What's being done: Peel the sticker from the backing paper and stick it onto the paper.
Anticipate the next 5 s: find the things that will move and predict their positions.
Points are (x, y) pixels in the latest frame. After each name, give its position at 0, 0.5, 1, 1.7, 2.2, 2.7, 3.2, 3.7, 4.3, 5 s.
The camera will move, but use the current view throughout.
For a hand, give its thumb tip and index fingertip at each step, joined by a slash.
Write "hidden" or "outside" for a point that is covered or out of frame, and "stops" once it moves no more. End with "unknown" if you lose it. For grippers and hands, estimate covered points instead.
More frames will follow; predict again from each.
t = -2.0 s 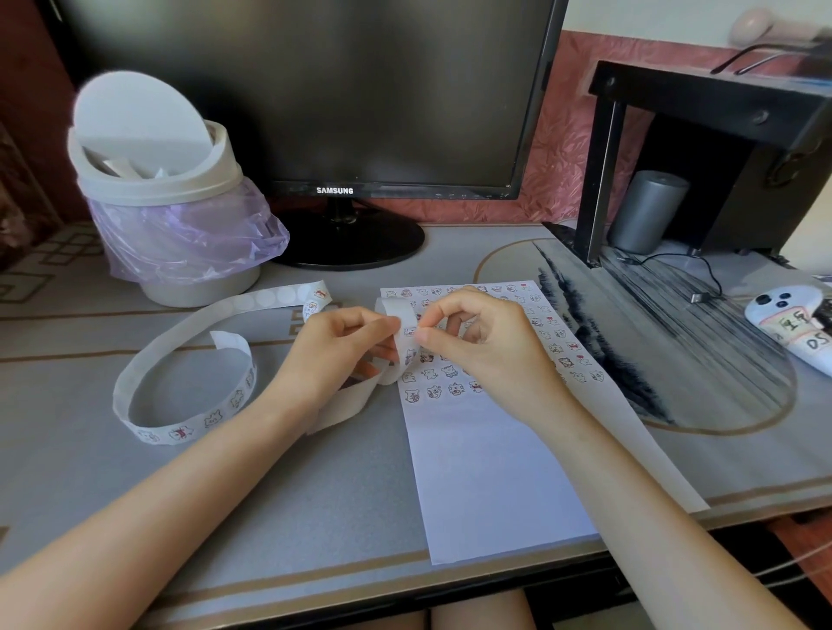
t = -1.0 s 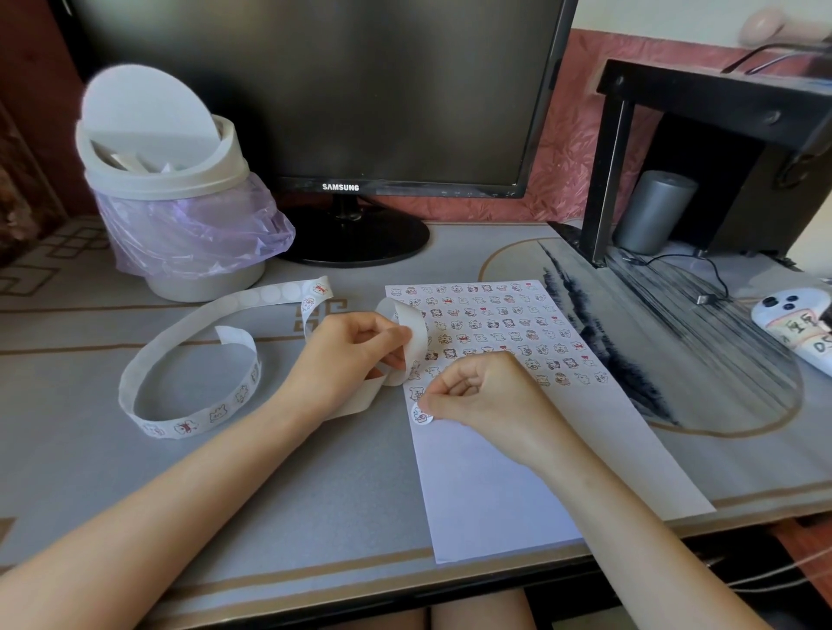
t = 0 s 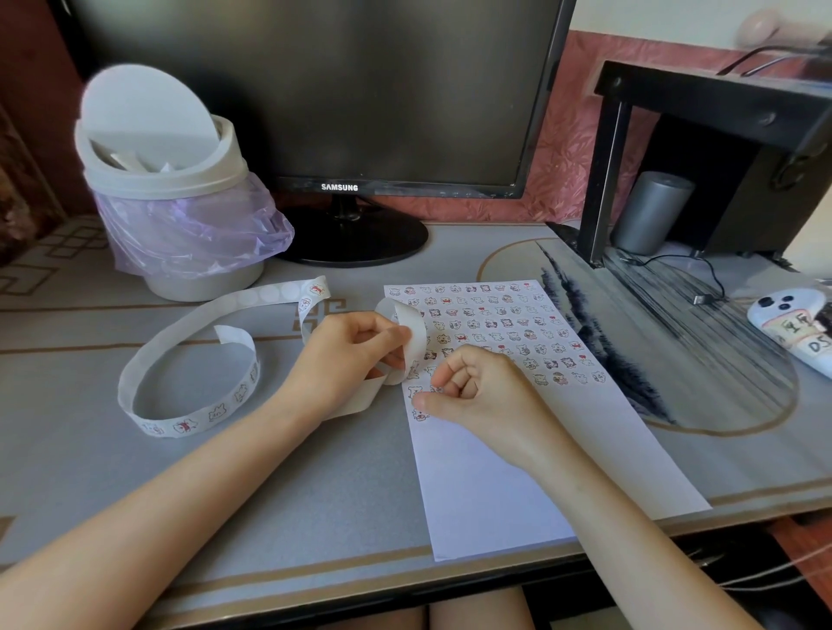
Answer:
round cartoon sticker: hidden (405, 341) (418, 334) (420, 334) (418, 333) (418, 331) (421, 334) (444, 403) (444, 409) (446, 409)
left hand: (406, 327)/(407, 347) (392, 304)/(399, 323) (414, 318)/(411, 320) (415, 321)/(411, 322) (406, 317)/(419, 332) (410, 318)/(420, 334) (402, 316)/(405, 340) (404, 323)/(405, 347) stops
right hand: (412, 398)/(431, 388) (407, 334)/(414, 317) (420, 326)/(422, 315) (422, 325)/(424, 323) (421, 329)/(420, 325) (419, 332)/(419, 327) (419, 333)/(420, 338) (439, 398)/(443, 397) (440, 405)/(443, 402) (440, 408)/(446, 400)

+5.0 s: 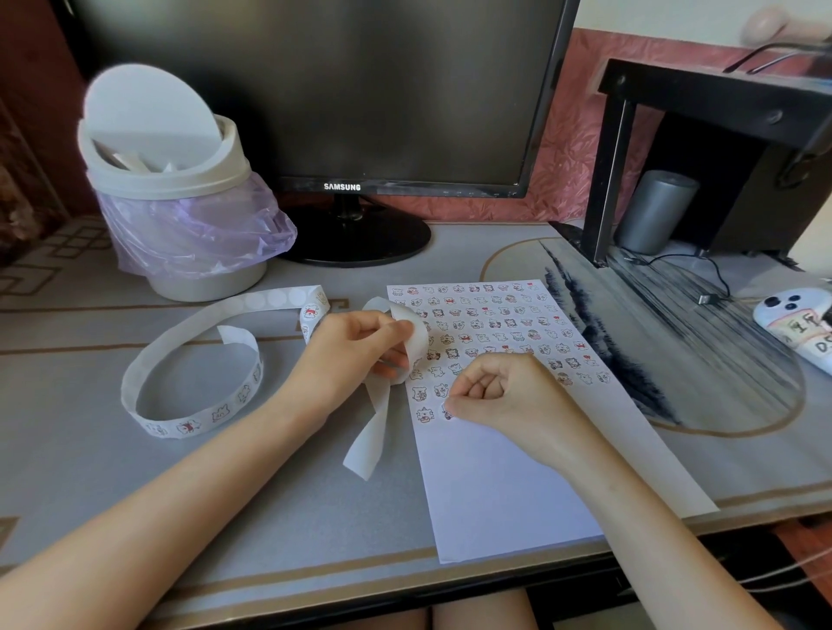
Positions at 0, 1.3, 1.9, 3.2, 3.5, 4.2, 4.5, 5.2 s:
round cartoon sticker: hidden (412, 338) (424, 329) (454, 360) (473, 398) (474, 405) stops
left hand: (409, 324)/(410, 346) (395, 296)/(405, 320) (416, 319)/(422, 330) (413, 326)/(416, 340) stops
right hand: (444, 409)/(450, 401) (412, 337)/(421, 319) (424, 326)/(427, 319) (452, 355)/(457, 354) (469, 392)/(472, 389) (466, 401)/(472, 398) (467, 402)/(472, 398) (465, 393)/(482, 379)

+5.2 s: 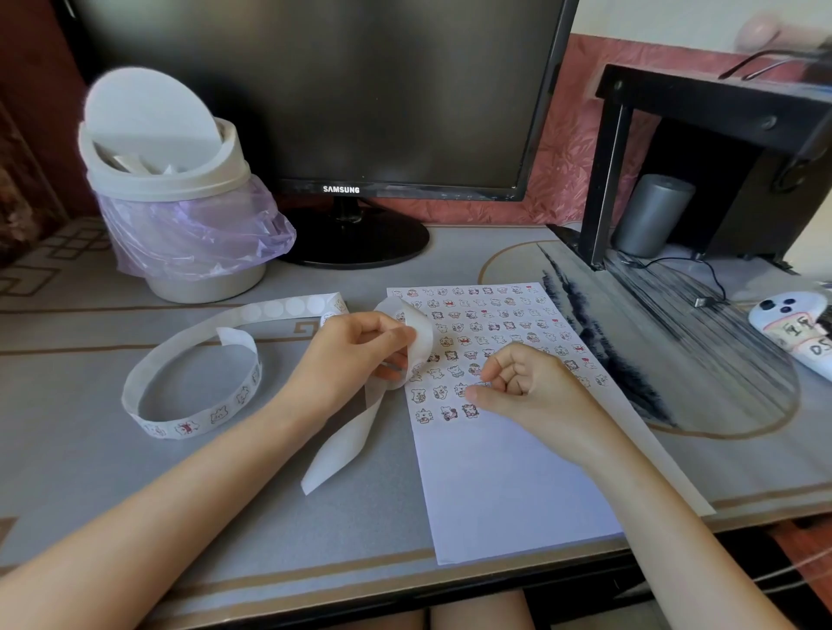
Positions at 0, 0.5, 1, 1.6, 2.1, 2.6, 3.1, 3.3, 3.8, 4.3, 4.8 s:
round cartoon sticker: hidden (413, 352) (423, 326) (422, 324) (425, 331) (435, 334) (496, 398) (494, 404) stops
left hand: (410, 332)/(414, 345) (401, 316)/(407, 334) (412, 313)/(418, 327) (422, 330)/(424, 329) (416, 321)/(426, 333) (407, 321)/(413, 338) stops
right hand: (463, 395)/(479, 381) (450, 343)/(457, 336) (426, 322)/(436, 307) (426, 325)/(428, 318) (427, 330)/(427, 326) (439, 335)/(441, 333) (484, 390)/(492, 388) (482, 397)/(489, 394) (480, 398)/(488, 397) (482, 401)/(497, 384) (488, 390)/(495, 386)

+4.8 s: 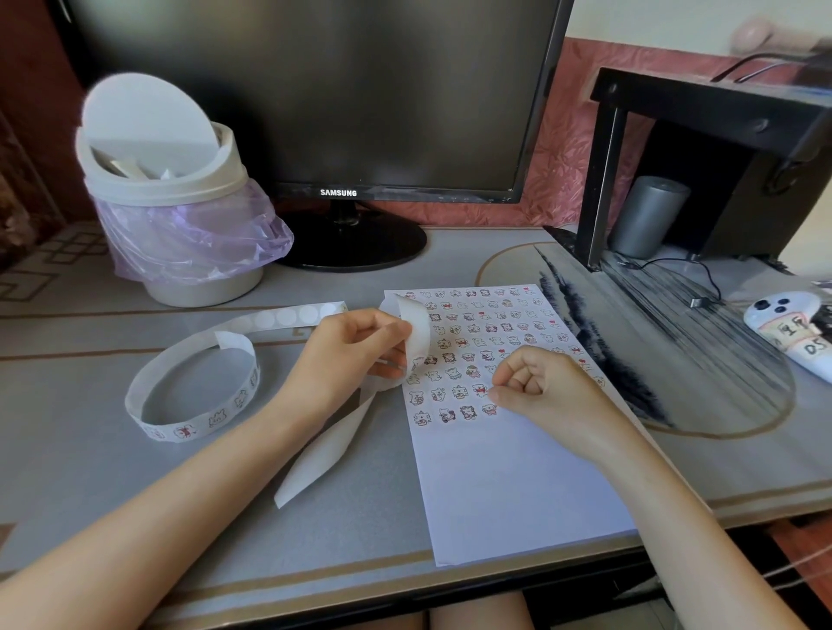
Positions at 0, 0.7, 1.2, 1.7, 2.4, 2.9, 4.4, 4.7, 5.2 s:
round cartoon sticker: hidden (413, 344) (422, 331) (423, 332) (459, 349) (515, 401) stops
round cartoon sticker: hidden hidden hidden hidden hidden hidden hidden (415, 359) (419, 338)
left hand: (405, 325)/(412, 343) (394, 309)/(404, 326) (421, 339)/(421, 335) (420, 335)/(426, 336) (405, 327)/(414, 341) (406, 329)/(415, 342) (406, 326)/(414, 342) (401, 321)/(410, 337) (405, 312)/(414, 329)
right hand: (485, 392)/(493, 388) (413, 342)/(424, 324) (424, 329)/(425, 320) (425, 333)/(427, 327) (458, 346)/(466, 344) (505, 396)/(514, 394) (497, 397)/(516, 383) (480, 350)/(487, 348) (419, 336)/(432, 322)

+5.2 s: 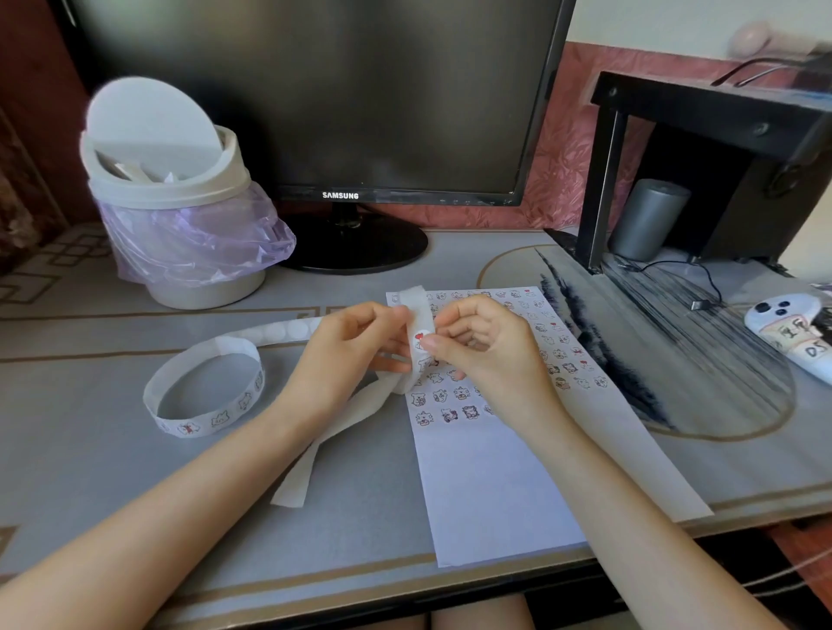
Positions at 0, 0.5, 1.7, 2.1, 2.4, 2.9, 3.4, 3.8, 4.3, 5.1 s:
round cartoon sticker: (421, 340) (424, 333) (531, 394) (536, 403) stops
left hand: (407, 314)/(416, 331) (422, 342)/(427, 338) (415, 338)/(419, 351) (414, 339)/(418, 353) (415, 339)/(420, 353) (415, 339)/(420, 352) (415, 338)/(422, 352) (418, 337)/(422, 351) (416, 337)/(422, 351) (405, 325)/(411, 339)
right hand: (421, 338)/(434, 324) (426, 340)/(428, 331) (522, 382)/(528, 384) (527, 394)/(532, 394) (525, 395)/(532, 395) (525, 397)/(531, 395) (521, 401)/(534, 391) (523, 390)/(537, 381) (521, 406)/(536, 382) (482, 339)/(487, 337)

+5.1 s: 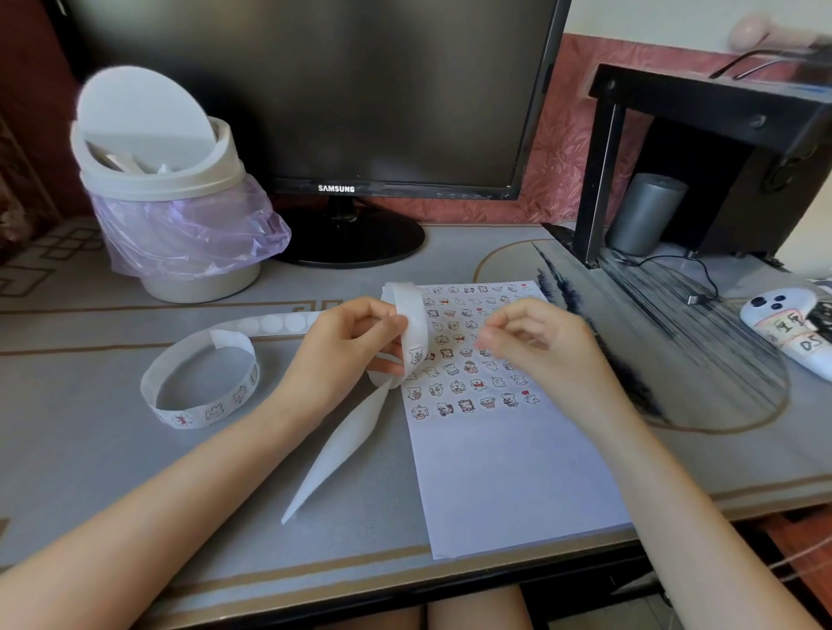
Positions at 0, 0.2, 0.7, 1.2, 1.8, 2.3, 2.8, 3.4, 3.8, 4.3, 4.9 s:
round cartoon sticker: (416, 355) (413, 346) (424, 331) (425, 337) (492, 351) (549, 391) (549, 395) (550, 397) (549, 398) hidden hidden
left hand: (400, 319)/(406, 332) (397, 310)/(405, 321) (420, 339)/(423, 336) (418, 326)/(427, 337) (408, 325)/(415, 340) (407, 327)/(414, 342) (408, 327)/(415, 343) (408, 327)/(415, 343) (406, 327)/(415, 342) (407, 326)/(416, 344) (393, 306)/(401, 324)
right hand: (477, 332)/(482, 330) (412, 347)/(420, 324) (431, 335)/(431, 320) (428, 334)/(428, 330) (488, 345)/(495, 345) (542, 382)/(548, 384) (541, 386)/(548, 386) (537, 393)/(549, 387) (536, 383)/(552, 375) (540, 399)/(553, 377) (459, 335)/(463, 327)

